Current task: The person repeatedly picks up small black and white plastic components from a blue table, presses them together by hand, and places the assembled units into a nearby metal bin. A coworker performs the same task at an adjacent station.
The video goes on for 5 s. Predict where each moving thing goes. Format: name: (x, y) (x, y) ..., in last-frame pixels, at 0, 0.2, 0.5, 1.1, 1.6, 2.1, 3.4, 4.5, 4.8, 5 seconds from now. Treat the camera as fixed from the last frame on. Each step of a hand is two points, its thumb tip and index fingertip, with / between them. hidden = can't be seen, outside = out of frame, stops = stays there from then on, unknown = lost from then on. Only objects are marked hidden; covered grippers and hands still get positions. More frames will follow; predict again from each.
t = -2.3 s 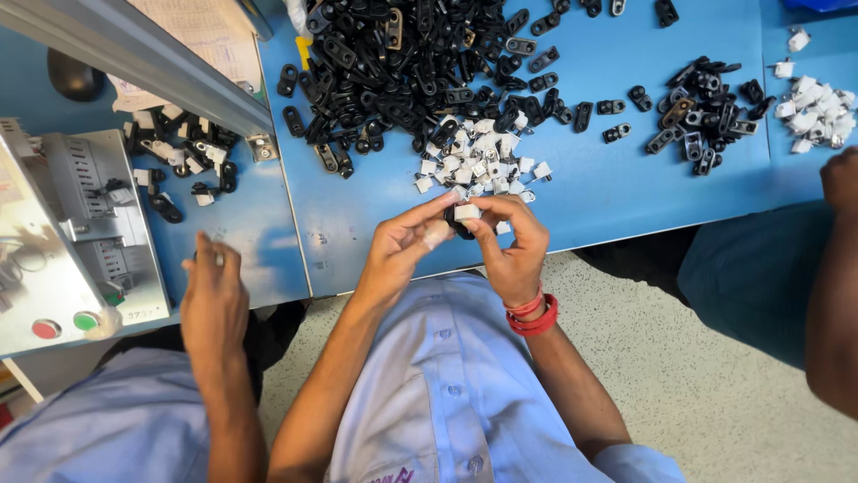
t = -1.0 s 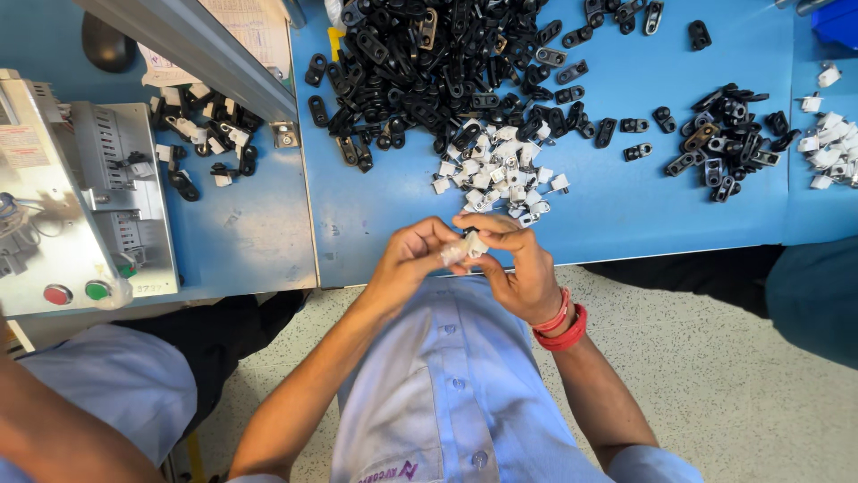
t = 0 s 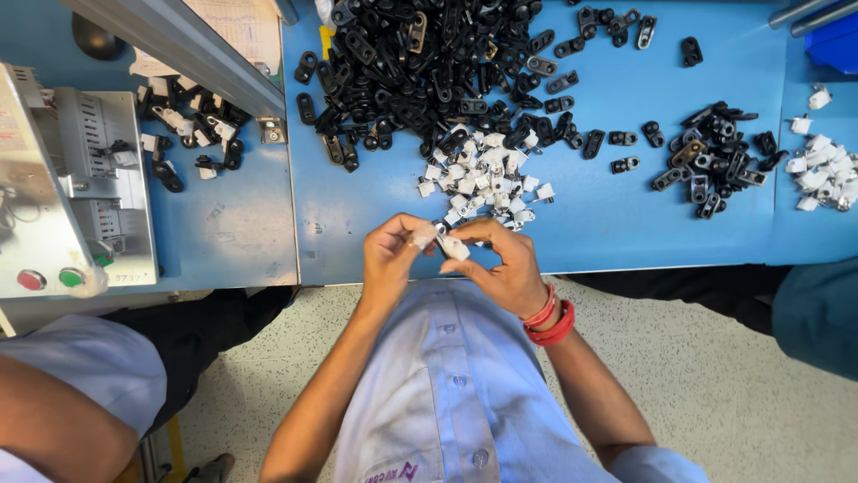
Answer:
white plastic switch block: (456, 248) (456, 275) (453, 269) (460, 256) (464, 237) (246, 179) (241, 188) (241, 188) hidden hidden
black oval plastic housing: (444, 237) (448, 258) (448, 249) (457, 237) (449, 232) (255, 184) (247, 198) (247, 198) hidden hidden
white plastic switch block: hidden hidden hidden hidden hidden (484, 236) (448, 252) (459, 248) (462, 258) (469, 260)
black oval plastic housing: hidden hidden hidden hidden hidden hidden (432, 250) (448, 252) (449, 249) (459, 253)
left hand: (430, 231)/(434, 230) (438, 252)/(441, 248) (434, 262)/(446, 242) (440, 251)/(450, 237) (431, 243)/(437, 217) (276, 212)/(246, 178) (428, 258)/(425, 231) (438, 263)/(436, 242) (438, 264)/(442, 235) (442, 257)/(452, 258)
right hand: (446, 268)/(457, 237) (447, 290)/(455, 257) (439, 286)/(461, 256) (442, 274)/(467, 245) (458, 251)/(460, 225) (485, 250)/(485, 229) (449, 263)/(450, 237) (467, 255)/(457, 231) (457, 273)/(462, 237) (463, 270)/(480, 243)

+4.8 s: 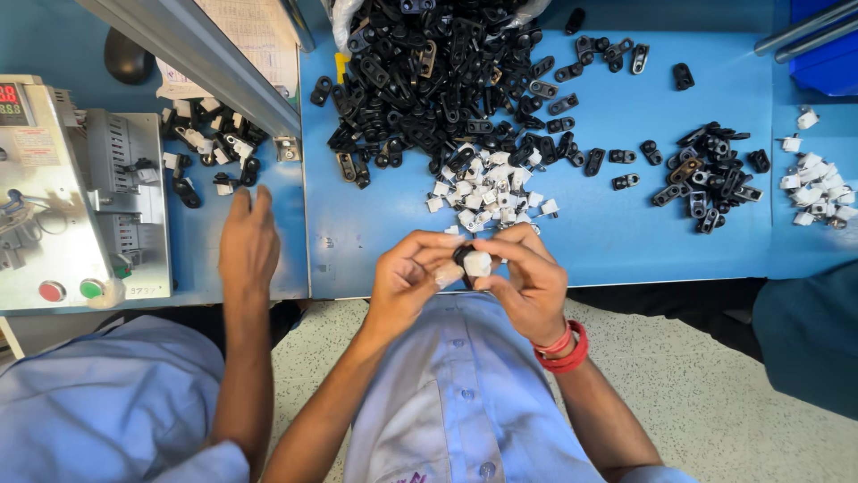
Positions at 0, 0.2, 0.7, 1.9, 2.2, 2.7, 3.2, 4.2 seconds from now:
white plastic switch block: (477, 264) (485, 266) (482, 266) (428, 292) (432, 295) (441, 276) (379, 219) hidden
black oval plastic housing: (464, 256) (474, 260) (470, 262) (420, 283) (425, 272) (435, 256) (368, 230) hidden
left hand: (453, 271)/(457, 242) (456, 264)/(467, 265) (454, 266)/(460, 266) (411, 271)/(408, 269) (416, 278)/(418, 267) (419, 268)/(426, 250) (369, 244)/(359, 225) (344, 86)/(356, 75)
right hand: (473, 279)/(478, 244) (479, 276)/(496, 249) (471, 272)/(496, 253) (417, 312)/(428, 281) (416, 310)/(435, 281) (424, 295)/(444, 262) (467, 233)/(464, 198) (460, 274)/(462, 259)

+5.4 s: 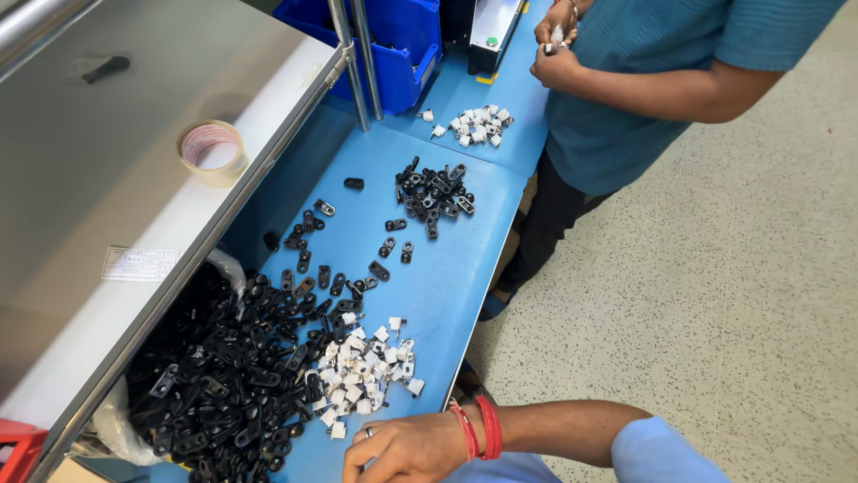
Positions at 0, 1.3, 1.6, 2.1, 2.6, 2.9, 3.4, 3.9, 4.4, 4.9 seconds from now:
white plastic switch block: hidden hidden hidden hidden hidden hidden hidden (326, 459) outside outside
left hand: (243, 438)/(234, 422) outside outside outside outside/(268, 481) outside outside outside outside outside
right hand: outside outside outside outside outside outside (280, 477)/(253, 457) (329, 461)/(314, 461) outside outside

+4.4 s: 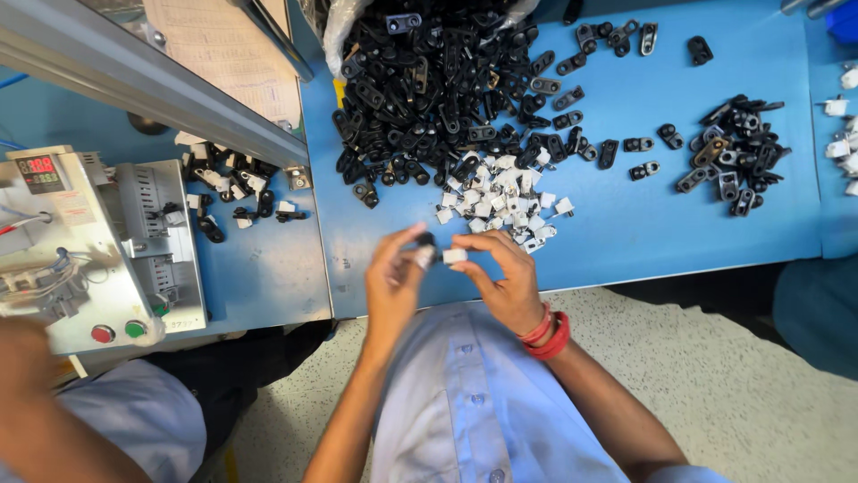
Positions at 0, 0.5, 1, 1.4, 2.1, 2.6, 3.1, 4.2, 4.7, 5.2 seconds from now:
white plastic switch block: (454, 256) (455, 287) (457, 263) (453, 285) (456, 279) (451, 308) (427, 292) (227, 229) stops
black oval plastic housing: (428, 247) (439, 294) (454, 264) (459, 274) (449, 271) (450, 286) (433, 268) (230, 237) stops
white plastic switch block: hidden hidden hidden hidden hidden hidden hidden (502, 216) (450, 274) (456, 286)
black oval plastic housing: (366, 195) (366, 195) (366, 195) (366, 195) (366, 195) (366, 195) (366, 195) (350, 206) (422, 270) (447, 296)
left hand: (424, 257)/(417, 228) (433, 264)/(455, 282) (446, 282)/(438, 266) (460, 282)/(466, 276) (429, 266)/(445, 267) (436, 272)/(444, 272) (433, 280)/(439, 252) (356, 222)/(341, 199) (421, 279)/(414, 258) (435, 295)/(441, 277)
right hand: (458, 263)/(460, 241) (470, 288)/(458, 280) (473, 270)/(467, 244) (457, 291)/(476, 269) (458, 278)/(485, 263) (449, 329)/(460, 289) (435, 315)/(460, 270) (494, 219)/(503, 203) (445, 287)/(450, 257) (460, 287)/(456, 272)

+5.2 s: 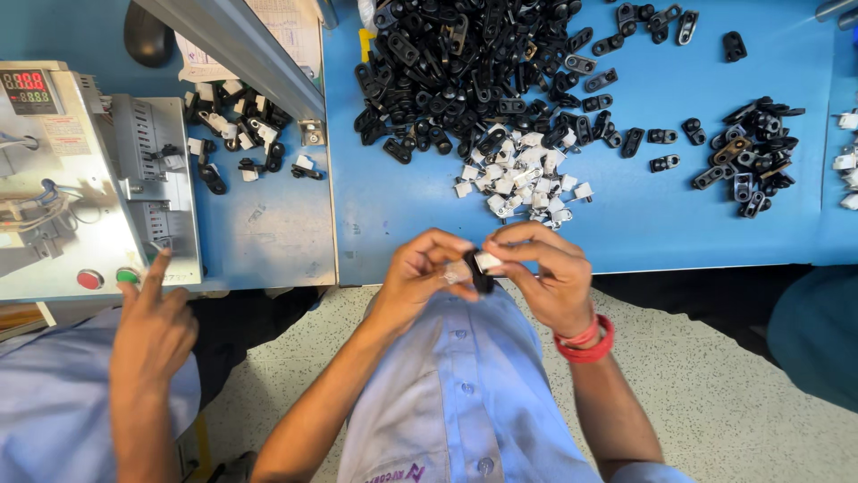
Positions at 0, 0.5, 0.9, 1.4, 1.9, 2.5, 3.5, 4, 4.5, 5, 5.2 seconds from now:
white plastic switch block: (489, 262) (483, 265) (487, 263) (493, 269) (492, 263) (483, 259) (461, 249) (522, 261) (507, 272) (354, 204) (278, 169)
black oval plastic housing: (479, 271) (479, 271) (476, 255) (488, 257) (491, 248) (474, 245) (452, 227) (517, 243) (501, 250) (347, 216) (279, 177)
left hand: (461, 270)/(466, 252) (462, 275)/(458, 261) (467, 272)/(469, 245) (468, 270)/(472, 262) (481, 251)/(480, 249) (460, 258)/(459, 246) (433, 213)/(441, 215) (512, 234)/(523, 230) (508, 266)/(509, 241) (346, 218)/(343, 199) (291, 196)/(287, 163)
right hand: (492, 264)/(492, 247) (499, 262)/(479, 252) (481, 282)/(495, 249) (475, 282)/(503, 262) (484, 272)/(507, 251) (468, 264)/(492, 234) (447, 255)/(472, 228) (541, 271)/(552, 240) (522, 290)/(534, 250) (449, 237)/(456, 195) (570, 189)/(583, 170)

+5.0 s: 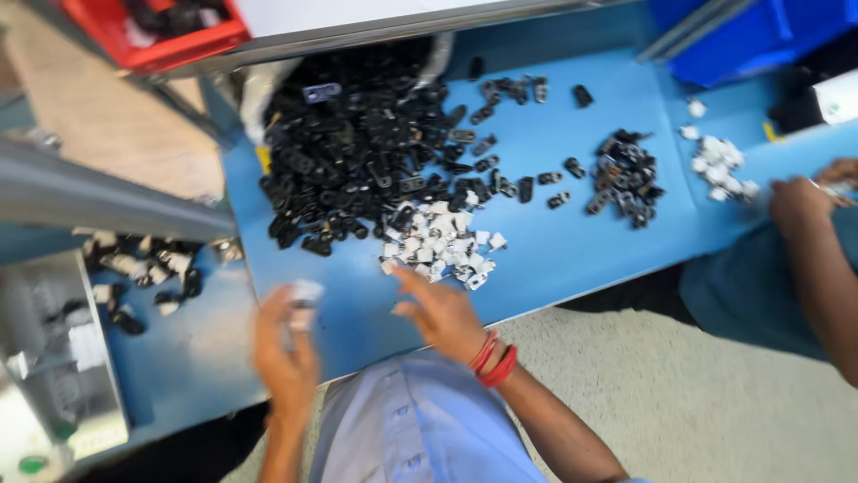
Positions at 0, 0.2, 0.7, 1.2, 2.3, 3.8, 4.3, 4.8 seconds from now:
white plastic switch block: (307, 291) (224, 274) (234, 275) (234, 275) (234, 275) hidden hidden hidden
black oval plastic housing: (302, 305) (225, 282) (236, 285) (236, 285) (236, 285) hidden hidden hidden
white plastic switch block: (497, 241) (497, 241) (530, 238) (466, 288) (439, 376) (432, 339) (449, 365) (443, 339)
black oval plastic housing: (316, 246) (316, 246) (346, 245) (432, 278) (422, 375) (421, 327) (439, 340) (437, 313)
left hand: (298, 315)/(291, 297) (239, 303)/(229, 273) (362, 260)/(345, 242) (427, 288)/(413, 268) (415, 346)/(433, 359) (399, 338)/(403, 334) (425, 335)/(430, 332) (418, 324)/(427, 310)
right hand: (401, 309)/(398, 269) (502, 233)/(509, 214) (524, 243)/(529, 230) (469, 298)/(465, 282) (444, 371)/(436, 366) (424, 337)/(436, 326) (443, 384)/(448, 348) (434, 363)/(445, 328)

